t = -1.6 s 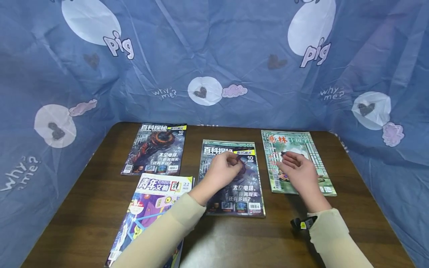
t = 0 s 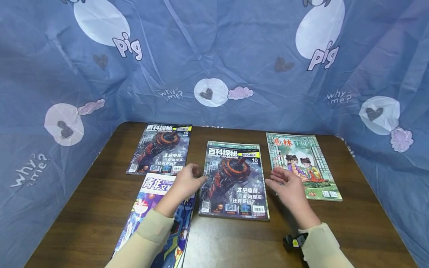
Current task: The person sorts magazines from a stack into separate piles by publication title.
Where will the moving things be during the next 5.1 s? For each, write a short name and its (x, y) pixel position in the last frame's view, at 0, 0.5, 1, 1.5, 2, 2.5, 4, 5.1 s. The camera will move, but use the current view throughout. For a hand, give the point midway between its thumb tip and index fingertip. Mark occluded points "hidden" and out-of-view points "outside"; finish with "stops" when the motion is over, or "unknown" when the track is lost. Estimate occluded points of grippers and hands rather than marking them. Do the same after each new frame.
dark science magazine with red spacecraft cover: (235, 181) (235, 181) (235, 181) (234, 181) (235, 181) (237, 180) (233, 171) (206, 161)
left hand: (201, 170) (202, 171) (204, 173) (206, 174) (206, 171) (209, 171) (204, 166) (179, 158)
right hand: (265, 172) (263, 173) (260, 174) (259, 176) (259, 177) (259, 176) (254, 171) (228, 160)

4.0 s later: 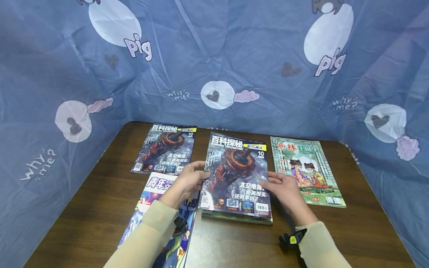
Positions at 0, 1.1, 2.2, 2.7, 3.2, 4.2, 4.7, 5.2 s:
dark science magazine with red spacecraft cover: (237, 173) (210, 163) (184, 150) (178, 148) (175, 146) stops
left hand: (208, 167) (183, 159) (162, 151) (155, 147) (153, 146) (152, 142) (177, 140) (200, 155)
right hand: (258, 174) (232, 162) (205, 151) (198, 154) (195, 153) (199, 151) (216, 150) (242, 155)

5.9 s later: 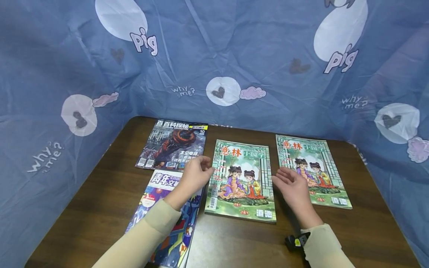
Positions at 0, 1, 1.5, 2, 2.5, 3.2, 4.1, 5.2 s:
green magazine with two cartoon girls: (241, 179) (241, 179) (241, 179) (242, 178) (243, 178) (247, 171) (271, 173) (309, 172)
left hand: (210, 163) (212, 169) (213, 173) (215, 170) (216, 170) (218, 166) (240, 166) (275, 164)

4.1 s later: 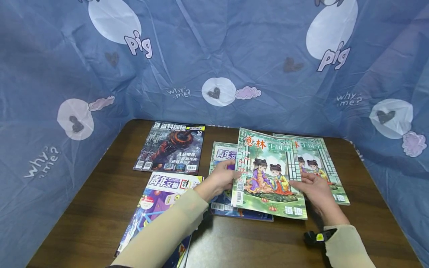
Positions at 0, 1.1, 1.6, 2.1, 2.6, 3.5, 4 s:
green magazine with two cartoon girls: (269, 172) (306, 170) (313, 170) stops
left hand: (237, 166) (272, 162) (276, 167) (276, 171) (276, 174) (271, 162) (254, 158)
right hand: (289, 174) (323, 173) (332, 171) (330, 170) (330, 170) (327, 160) (308, 157)

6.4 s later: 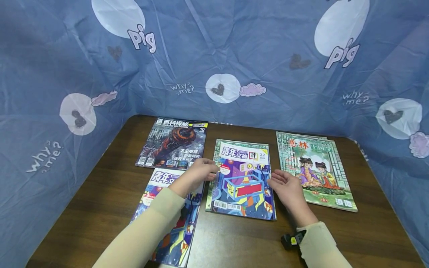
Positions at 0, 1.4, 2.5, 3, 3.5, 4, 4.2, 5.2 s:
purple illustrated magazine with white header: (243, 179) (244, 177) (233, 178) (218, 183) (206, 192) (186, 205) (181, 209) (172, 216)
left hand: (216, 165) (223, 167) (211, 169) (197, 174) (184, 183) (169, 193) (163, 198) (154, 201)
right hand: (267, 173) (267, 172) (254, 175) (239, 179) (226, 188) (210, 203) (206, 207) (200, 210)

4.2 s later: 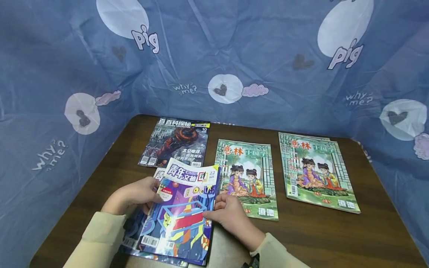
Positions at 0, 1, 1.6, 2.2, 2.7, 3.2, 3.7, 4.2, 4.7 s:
purple illustrated magazine with white header: (183, 208) (174, 215) stops
left hand: (166, 197) (157, 200) (172, 174) (210, 156) (218, 154) (217, 157) stops
right hand: (208, 207) (202, 210) (217, 192) (247, 164) (270, 159) (277, 163) (278, 164) (276, 165) (273, 167)

